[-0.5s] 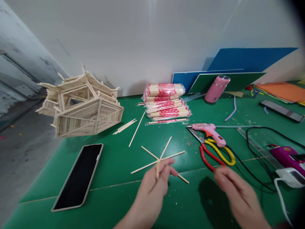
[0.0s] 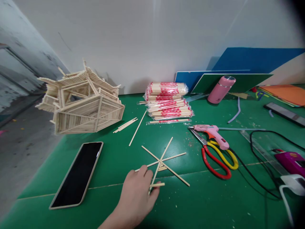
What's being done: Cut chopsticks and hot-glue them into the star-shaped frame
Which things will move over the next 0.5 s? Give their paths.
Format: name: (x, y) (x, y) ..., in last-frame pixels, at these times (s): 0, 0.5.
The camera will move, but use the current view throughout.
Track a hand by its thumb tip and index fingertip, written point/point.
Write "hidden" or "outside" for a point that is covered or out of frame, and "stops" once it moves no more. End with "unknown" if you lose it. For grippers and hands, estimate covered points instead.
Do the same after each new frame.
short cut chopstick piece: (157, 185) (155, 176)
left hand: (153, 182)/(152, 185) (153, 171)/(152, 179)
right hand: (222, 195)/(223, 184) (198, 190)/(187, 191)

